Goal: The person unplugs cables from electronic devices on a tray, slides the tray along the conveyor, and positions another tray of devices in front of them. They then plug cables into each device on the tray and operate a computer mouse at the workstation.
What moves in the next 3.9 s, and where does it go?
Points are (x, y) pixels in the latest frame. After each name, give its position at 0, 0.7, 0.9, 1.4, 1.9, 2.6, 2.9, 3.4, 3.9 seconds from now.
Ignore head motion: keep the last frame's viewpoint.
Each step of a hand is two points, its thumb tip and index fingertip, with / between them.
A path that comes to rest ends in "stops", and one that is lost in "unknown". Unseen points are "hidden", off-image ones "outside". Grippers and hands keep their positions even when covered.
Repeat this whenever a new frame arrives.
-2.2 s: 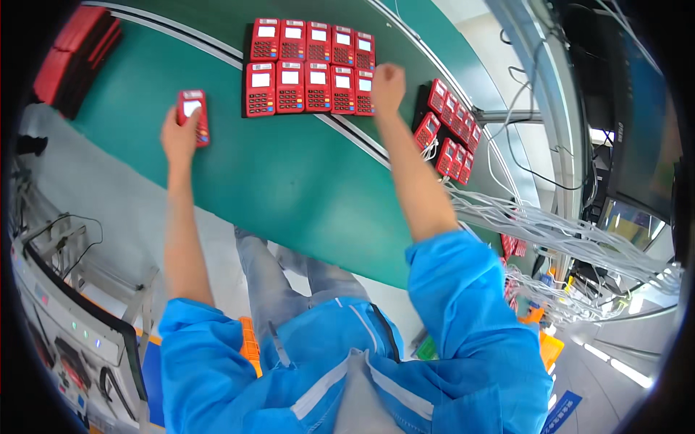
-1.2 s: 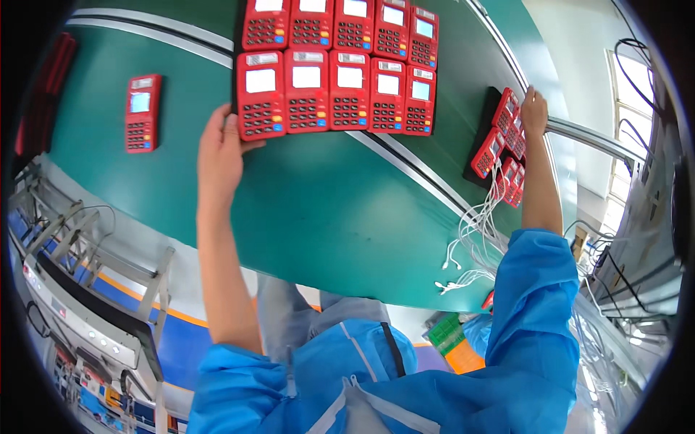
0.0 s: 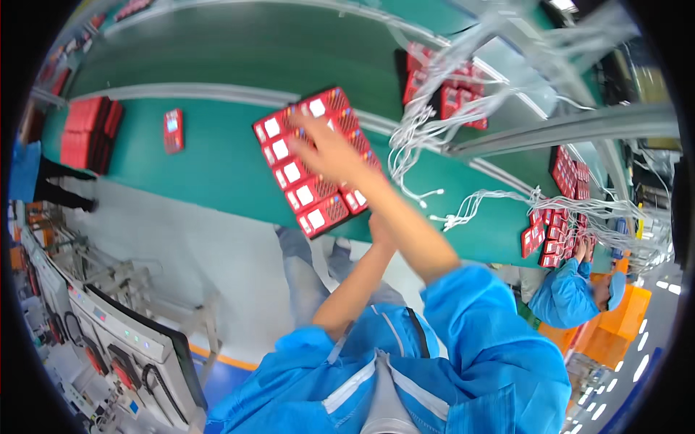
black tray: (320, 163) (375, 184) stops
red payment terminal: (276, 125) (338, 146) stops
red payment terminal: (285, 148) (345, 168) stops
red payment terminal: (296, 171) (353, 192) stops
red payment terminal: (311, 192) (362, 215) stops
red payment terminal: (323, 216) (369, 239) stops
red payment terminal: (324, 104) (385, 135) stops
red payment terminal: (340, 124) (391, 157) stops
red payment terminal: (354, 144) (397, 180) stops
red payment terminal: (367, 165) (403, 203) stops
red payment terminal: (359, 195) (410, 226) stops
bundle of white cables: (424, 109) (522, 128) (493, 183) (479, 184) (435, 192) (397, 222) (443, 204) (456, 170) (411, 127)
left hand: (397, 212)/(405, 208) (506, 240)/(492, 246) (496, 293)/(475, 314) (516, 202)/(502, 250) (354, 223)/(377, 213) (290, 298)/(314, 225) (303, 246)/(320, 200) (329, 152)/(320, 136) (321, 163)/(322, 146)
right hand: (326, 148)/(327, 127) (528, 166)/(524, 157) (526, 187)/(541, 176) (454, 301)/(442, 307) (427, 274)/(404, 294) (341, 312)/(317, 259) (326, 275)/(315, 243) (385, 192)/(388, 199) (368, 129)/(364, 132)

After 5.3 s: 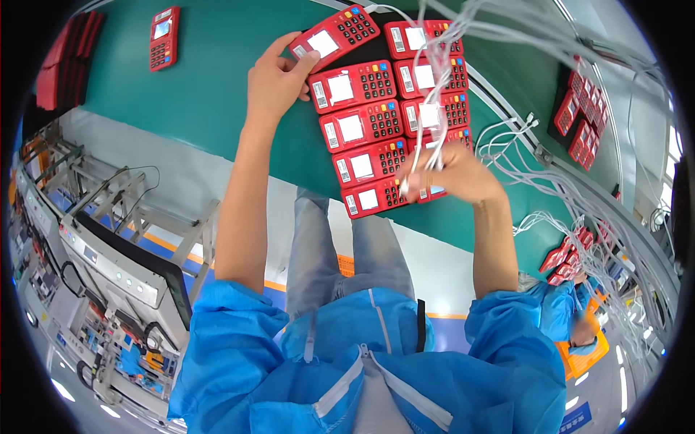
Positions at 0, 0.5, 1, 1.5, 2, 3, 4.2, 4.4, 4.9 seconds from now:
bundle of white cables: (443, 71) (475, 48) (474, 52) (480, 60) (476, 79) (478, 75) (468, 126) (474, 114) (464, 116)
left hand: (317, 53)/(299, 39) (320, 96)/(307, 114) (321, 96)/(308, 114) (329, 91)/(316, 113) (339, 131)/(321, 143) (336, 131)/(324, 140) (330, 115)/(315, 134) (336, 131)/(317, 148) (340, 158)/(329, 167)
right hand: (410, 183)/(403, 179) (416, 59)/(404, 64) (399, 58)/(392, 67) (452, 114)/(447, 132) (432, 126)/(425, 128) (423, 92)/(412, 100) (436, 183)/(423, 178) (428, 165)/(425, 162) (423, 132)/(416, 133)

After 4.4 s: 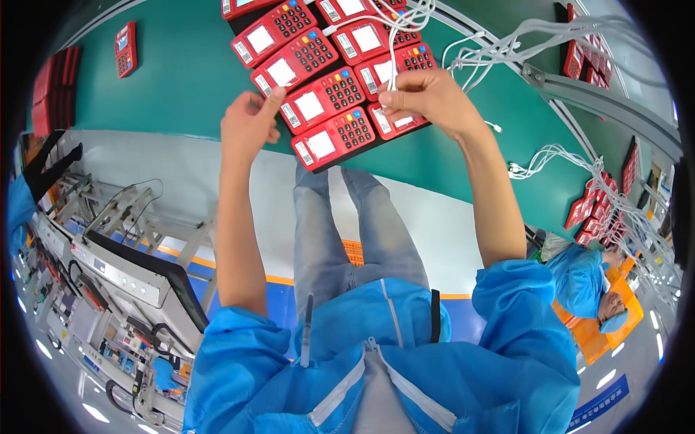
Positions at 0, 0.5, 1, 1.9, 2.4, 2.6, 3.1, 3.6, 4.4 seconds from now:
red payment terminal: (321, 100) (319, 102) (320, 102) (307, 104) stops
bundle of white cables: (407, 20) (399, 26) (405, 22) (401, 43) (399, 40) (398, 41) (424, 4) stops
bundle of white cables: (494, 54) (494, 54) (494, 54) (494, 54) (494, 54) (494, 54) (494, 54) (532, 84) (578, 122)
left hand: (281, 88)/(271, 112) (291, 115)/(286, 129) (297, 116)/(291, 131) (309, 152)/(301, 157) (310, 152)/(303, 156) (310, 151)/(303, 157) (314, 156)/(302, 169) (595, 191)/(548, 212) (450, 182)/(496, 164)
right hand: (383, 96)/(383, 97) (362, 59)/(361, 66) (354, 62)/(354, 66) (379, 105)/(369, 102) (367, 106)/(355, 102) (365, 108)/(354, 104) (465, 43)/(510, 38) (445, 217)/(435, 219) (543, 191)/(508, 207)

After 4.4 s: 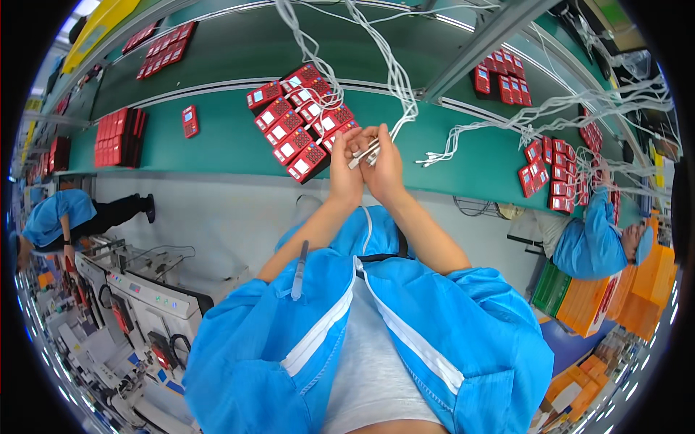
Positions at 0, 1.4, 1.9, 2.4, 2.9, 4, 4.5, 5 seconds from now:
bundle of white cables: (402, 92) (353, 107) (368, 90) (400, 84) (374, 42) (354, 37) (364, 37) (372, 57)
left hand: (333, 134)/(361, 128) (298, 134)/(305, 110) (319, 118)/(326, 117) (304, 102)/(302, 103) (278, 91)/(267, 80) (292, 89)/(290, 76) (292, 90)/(291, 81) (294, 107)/(293, 93)
right hand: (385, 125)/(365, 136) (322, 146)/(305, 135) (327, 113)/(328, 97) (372, 99)/(370, 100) (337, 59)/(337, 62) (324, 54)/(326, 60) (331, 57)/(337, 63) (342, 70)/(348, 79)

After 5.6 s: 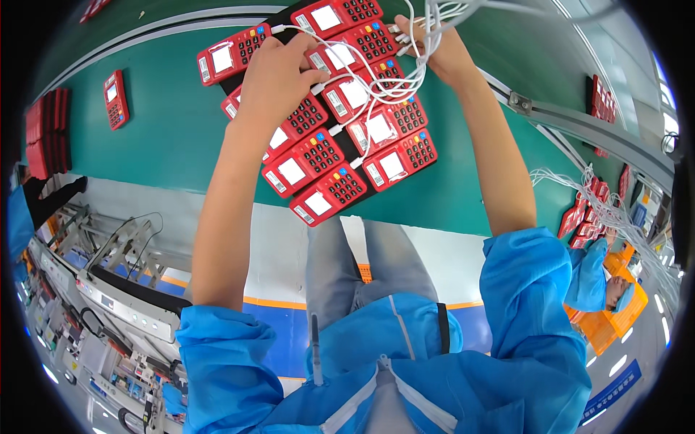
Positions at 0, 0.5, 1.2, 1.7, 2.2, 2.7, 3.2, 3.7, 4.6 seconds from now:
red payment terminal: (365, 89) (365, 89) (374, 83) (376, 85) (376, 84) (378, 82) (385, 81) stops
bundle of white cables: (434, 22) (426, 8) (443, 21) (438, 29) (441, 33) (442, 27) (463, 34) (466, 46) (463, 32)
left hand: (321, 73)/(312, 48) (314, 73)/(305, 47) (334, 110)/(323, 87) (331, 114)/(319, 87) (332, 113)/(316, 86) (332, 112)/(321, 84) (355, 140)/(332, 128) (364, 138)/(332, 134) (352, 138)/(330, 142)
right hand: (400, 22)/(392, 25) (383, 12)/(381, 26) (404, 58)/(400, 61) (400, 50)/(392, 58) (407, 51)/(394, 56) (396, 50)/(397, 59) (429, 82)/(422, 83) (428, 117)/(430, 121) (420, 90)/(414, 93)

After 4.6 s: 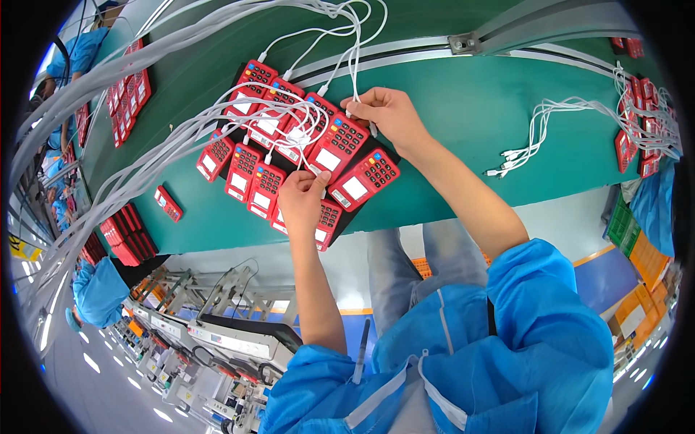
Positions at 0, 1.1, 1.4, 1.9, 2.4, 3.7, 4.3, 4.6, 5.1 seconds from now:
red payment terminal: (364, 179) (370, 174) (370, 175) (374, 177) (374, 174) (346, 283) stops
bundle of white cables: (350, 27) (357, 37) (349, 40) (349, 44) (351, 38) hidden hidden hidden hidden
left hand: (326, 172)/(316, 181) (381, 198)/(365, 167) (375, 190)/(359, 157) (389, 194)/(361, 161) (384, 188)/(361, 156) (247, 233)/(228, 233) unknown
right hand: (349, 107)/(349, 111) (391, 113)/(399, 107) (401, 133)/(407, 124) (385, 135)/(404, 146) (385, 135)/(399, 143) unknown

